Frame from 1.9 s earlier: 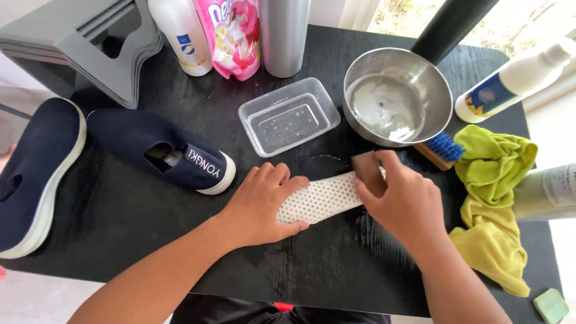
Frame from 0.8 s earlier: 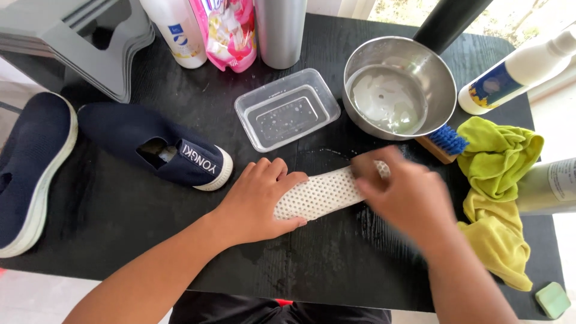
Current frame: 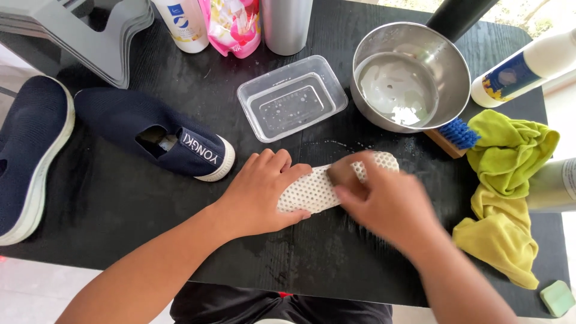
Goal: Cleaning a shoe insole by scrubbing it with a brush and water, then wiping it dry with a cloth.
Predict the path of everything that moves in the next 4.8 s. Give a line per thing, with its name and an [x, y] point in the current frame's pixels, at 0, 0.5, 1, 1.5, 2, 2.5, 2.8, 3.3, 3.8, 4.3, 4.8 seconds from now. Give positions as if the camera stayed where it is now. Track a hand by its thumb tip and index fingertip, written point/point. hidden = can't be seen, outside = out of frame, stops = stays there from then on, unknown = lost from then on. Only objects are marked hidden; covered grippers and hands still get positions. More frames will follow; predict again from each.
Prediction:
brown wooden scrub brush: [347, 179] [357, 172] [380, 163] [382, 160] [386, 160] [398, 162] [415, 159] [410, 158] [402, 155] [416, 157] [384, 163]
right hand: [344, 193]/[352, 166] [348, 186]/[359, 164] [364, 175]/[381, 155] [363, 173]/[385, 154] [370, 177]/[386, 153] [383, 177]/[401, 159] [395, 169]/[419, 150] [392, 171]/[416, 152] [383, 166]/[407, 151] [398, 169]/[421, 157] [373, 179]/[388, 155]

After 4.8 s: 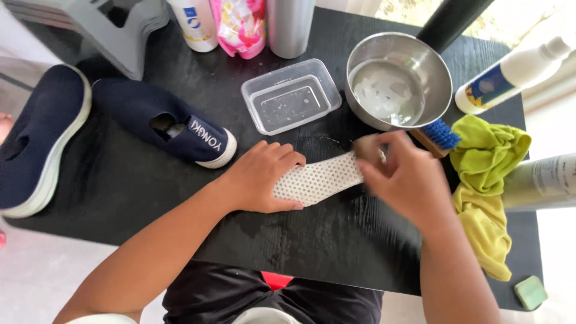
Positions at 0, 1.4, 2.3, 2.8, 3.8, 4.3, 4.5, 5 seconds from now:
white perforated insole: [313, 181] [309, 185] [320, 176] [323, 168] [319, 183] stops
brown wooden scrub brush: [371, 155] [351, 157] [350, 159] [375, 147] [362, 156] [354, 156] [354, 154] [384, 149]
left hand: [301, 209]/[302, 167] [310, 181]/[314, 167] [312, 191]/[315, 169] [307, 195]/[311, 171] [296, 209]/[299, 185] unknown
right hand: [360, 168]/[375, 148] [344, 173]/[352, 140] [344, 177]/[350, 144] [364, 162]/[376, 131] [352, 172]/[359, 145] [347, 171]/[354, 142] [347, 169]/[354, 142] [373, 161]/[388, 136]

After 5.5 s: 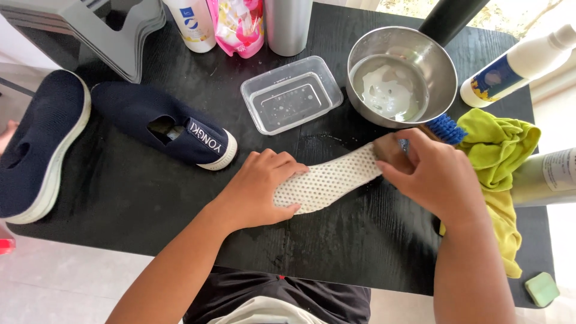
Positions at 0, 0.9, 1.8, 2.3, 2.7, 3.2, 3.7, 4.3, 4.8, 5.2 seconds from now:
white perforated insole: [319, 182] [314, 181] [314, 181] [314, 180] [313, 189] [310, 200] [319, 202] [320, 201] [312, 201] [303, 188]
brown wooden scrub brush: [393, 154] [371, 165] [387, 157] [377, 172] [366, 188] [360, 194] [356, 214] [365, 157] [357, 159] [367, 154]
left hand: [297, 208]/[308, 172] [285, 206]/[295, 172] [283, 205]/[295, 172] [283, 205]/[295, 172] [275, 197]/[302, 173] [280, 204]/[313, 189] [297, 181]/[308, 163] [312, 174]/[320, 161] [321, 233]/[325, 159] [293, 217]/[318, 160]
right hand: [381, 169]/[393, 145] [365, 179]/[373, 150] [376, 176]/[380, 145] [375, 187]/[371, 158] [364, 202]/[359, 173] [356, 216]/[352, 192] [351, 226]/[342, 203] [352, 181]/[357, 153] [348, 180]/[356, 145] [354, 174]/[367, 142]

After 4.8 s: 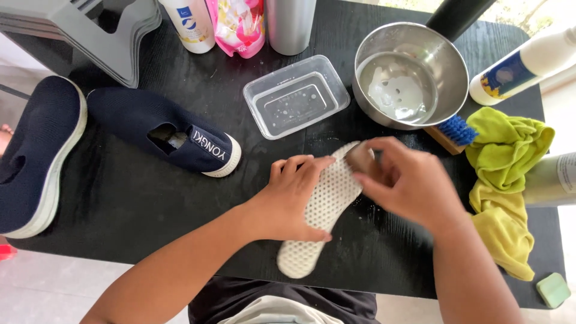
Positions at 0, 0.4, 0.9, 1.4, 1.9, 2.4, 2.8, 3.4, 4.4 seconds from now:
white perforated insole: [321, 208] [312, 195] [312, 189] [313, 187] [319, 188] [320, 185] [321, 183] [321, 182] [328, 181]
brown wooden scrub brush: [366, 163] [376, 158] [354, 173] [357, 170] [381, 164] [381, 162] [397, 164] [377, 172] [383, 160]
left hand: [330, 240]/[333, 163] [301, 224]/[326, 164] [296, 218]/[324, 164] [302, 215]/[312, 168] [306, 211]/[314, 166] [310, 208]/[315, 167] [305, 207]/[312, 167] [305, 204]/[311, 167] [307, 212]/[315, 168]
right hand: [357, 185]/[365, 148] [364, 178]/[377, 145] [350, 185]/[358, 155] [344, 184]/[358, 158] [361, 177]/[382, 152] [367, 177]/[385, 159] [382, 178]/[399, 160] [368, 184]/[381, 164] [367, 175]/[384, 149]

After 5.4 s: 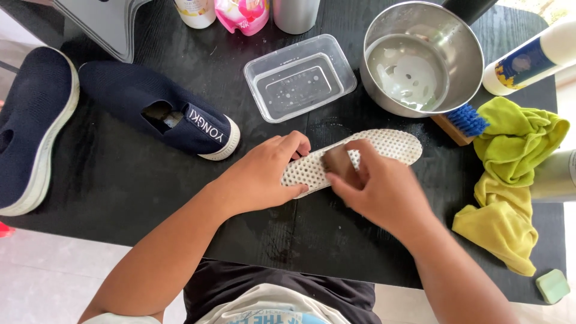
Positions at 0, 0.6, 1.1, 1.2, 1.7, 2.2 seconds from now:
white perforated insole: [340, 163] [332, 165] [327, 168] [332, 188] [333, 188] [338, 188]
brown wooden scrub brush: [342, 167] [407, 148] [396, 151] [369, 174] [352, 189] [364, 188]
left hand: [305, 192]/[305, 159] [297, 196]/[307, 158] [291, 193]/[306, 160] [284, 188]/[311, 161] [315, 175]/[311, 148] [339, 208]/[333, 144]
right hand: [335, 179]/[347, 157] [389, 159]/[413, 147] [383, 168]/[400, 151] [363, 185]/[370, 160] [345, 210]/[348, 181] [356, 211]/[352, 180]

